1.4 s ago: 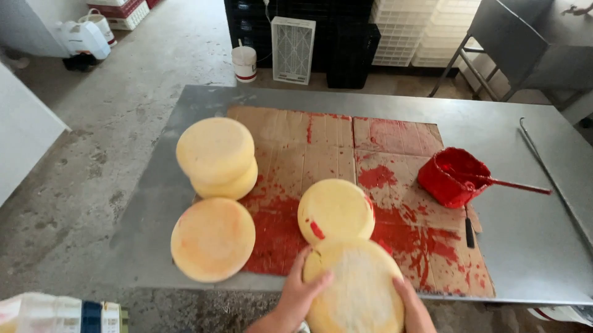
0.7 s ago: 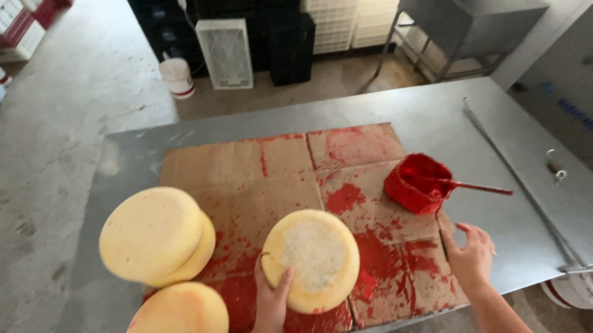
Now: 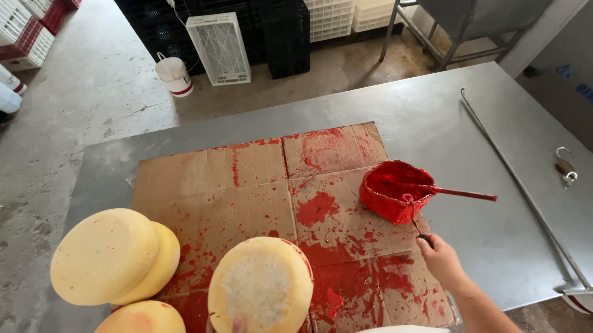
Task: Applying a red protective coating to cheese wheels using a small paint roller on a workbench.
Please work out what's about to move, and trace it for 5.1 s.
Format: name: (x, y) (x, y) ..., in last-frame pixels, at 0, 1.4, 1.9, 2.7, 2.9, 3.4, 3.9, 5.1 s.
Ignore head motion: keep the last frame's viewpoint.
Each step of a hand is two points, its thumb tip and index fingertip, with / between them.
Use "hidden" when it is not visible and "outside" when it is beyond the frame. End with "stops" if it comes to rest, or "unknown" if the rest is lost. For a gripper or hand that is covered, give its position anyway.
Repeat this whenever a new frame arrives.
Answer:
small paint roller with black handle: (412, 218) (398, 195) (401, 193) (406, 190) (405, 193) (413, 187) (415, 191) (249, 290)
right hand: (419, 239)/(416, 244) (415, 194)/(416, 197) (385, 194)/(385, 197) (435, 211)/(430, 203) (432, 214)/(428, 205) (436, 209)/(432, 205) (434, 214)/(429, 209) (292, 297)/(284, 290)

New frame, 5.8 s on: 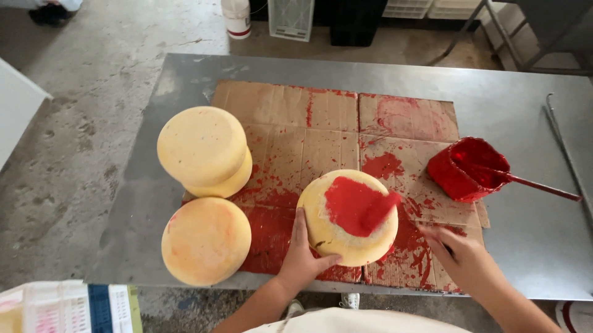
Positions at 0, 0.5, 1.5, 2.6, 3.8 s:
small paint roller with black handle: (392, 209) (391, 199) (396, 225) (374, 184) (330, 177)
left hand: (341, 258)/(300, 208) (344, 256)/(301, 208) (330, 282)/(320, 246) (321, 265)/(315, 236) (343, 272)/(307, 241)
right hand: (429, 242)/(418, 231) (419, 232)/(409, 220) (444, 257)/(427, 239) (398, 216)/(394, 208) (364, 168)/(356, 168)

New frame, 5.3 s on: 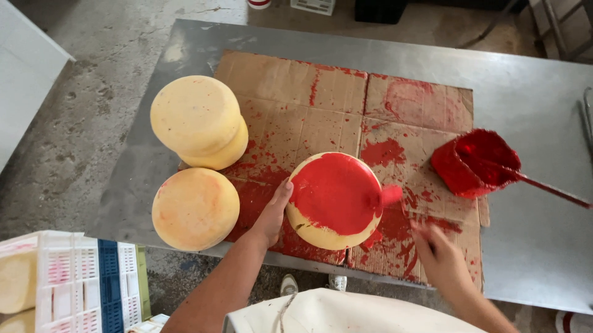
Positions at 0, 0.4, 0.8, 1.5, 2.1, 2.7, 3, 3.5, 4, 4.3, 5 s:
cheese wheel with a cracked edge: (334, 201) (333, 206) (333, 207) (327, 205) (321, 205) (318, 194) (318, 196) (328, 188) (327, 187) (342, 185) (338, 185)
small paint roller with black handle: (396, 199) (398, 210) (371, 170) (385, 187) (382, 175) (355, 152) (381, 183) (363, 146) (386, 189) (398, 178) (396, 192)
left hand: (291, 179)/(300, 176) (292, 231)/(284, 213) (289, 246)/(298, 226) (301, 252)/(298, 224) (341, 263)/(293, 222) (263, 164)/(262, 157) (270, 171)/(278, 166) (319, 113)/(340, 138) (313, 114)/(327, 134) (385, 121)/(371, 148) (366, 121)/(360, 139)
right hand: (416, 235)/(412, 230) (418, 257)/(412, 244) (392, 205)/(388, 197) (400, 228)/(395, 217) (406, 207)/(397, 196) (385, 178)/(380, 177) (408, 217)/(402, 212) (390, 181)/(386, 176) (401, 230)/(394, 219) (414, 223)/(408, 216) (420, 232)/(415, 222)

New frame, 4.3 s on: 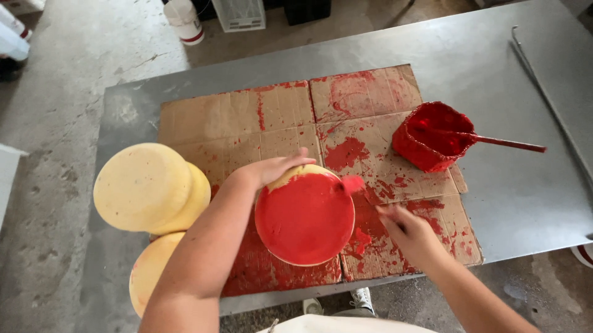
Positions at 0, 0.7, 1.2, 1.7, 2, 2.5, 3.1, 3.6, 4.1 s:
small paint roller with black handle: (359, 187) (361, 201) (341, 181) (283, 168) (262, 180) (357, 188) (360, 187) (362, 220) (360, 216)
left hand: (310, 152)/(317, 172) (298, 152)/(306, 164) (277, 142)/(285, 154) (206, 156)/(217, 164) (198, 178)/(209, 177) (264, 161)/(269, 158) (297, 150)/(296, 162) (289, 160)/(284, 165) (268, 170)/(266, 177)
right hand: (387, 227)/(380, 222) (395, 236)/(388, 226) (381, 200)/(373, 192) (327, 172)/(325, 170) (309, 178)/(308, 178) (392, 201)/(389, 197) (396, 208)/(396, 204) (394, 246)/(384, 240) (390, 240)/(387, 238)

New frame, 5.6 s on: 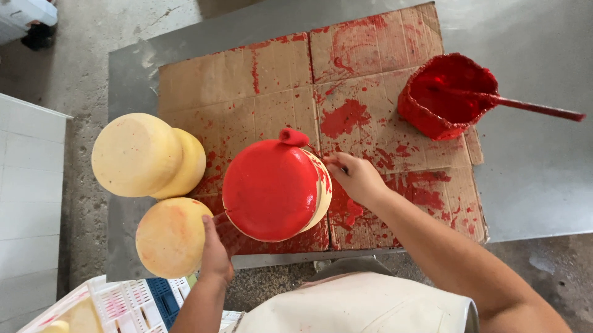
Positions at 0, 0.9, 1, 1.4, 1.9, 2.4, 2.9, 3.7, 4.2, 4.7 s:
small paint roller with black handle: (303, 142) (327, 211) (325, 215) (314, 206) (327, 173) (329, 173) (327, 172) (363, 193) (458, 100) (441, 93)
left hand: (203, 216)/(223, 211) (206, 221)/(239, 214) (208, 224)/(242, 217) (210, 226)/(245, 219) (212, 226)/(249, 219) (231, 248)/(267, 237) (233, 255)/(272, 246) (229, 252)/(268, 250) (230, 265)/(264, 258) (232, 283)/(266, 270)
right hand: (332, 170)/(329, 163) (363, 249)/(359, 235) (360, 248)/(355, 236) (345, 243)/(341, 233) (346, 211)/(336, 212) (349, 212)/(343, 205) (343, 214)/(337, 208) (393, 231)/(382, 229) (495, 97)/(492, 96) (459, 84)/(451, 91)

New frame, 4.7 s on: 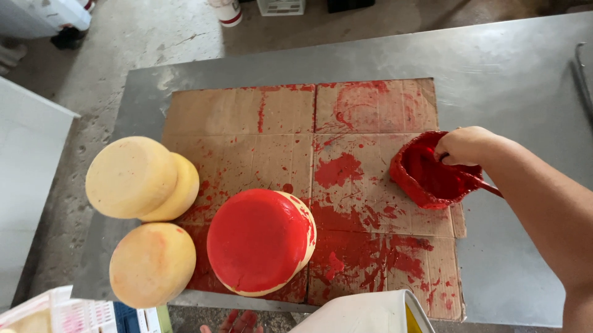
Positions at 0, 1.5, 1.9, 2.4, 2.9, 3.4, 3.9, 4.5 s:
small paint roller with black handle: (430, 165) (445, 159) (432, 159) (439, 163) (442, 151) (349, 216) (316, 253) (321, 247)
left hand: (199, 324)/(237, 313) (213, 316)/(246, 309) (212, 316)/(246, 307) (213, 318)/(247, 307) (201, 310)/(233, 296) (190, 286)/(222, 275) (180, 281)/(211, 276) (183, 267)/(216, 269)
right hand: (447, 160)/(439, 164) (493, 169)/(483, 168) (475, 159)/(467, 161) (473, 152)/(468, 160) (492, 158)/(483, 164) (395, 256)/(383, 247) (346, 297)/(341, 281) (337, 300)/(334, 286)

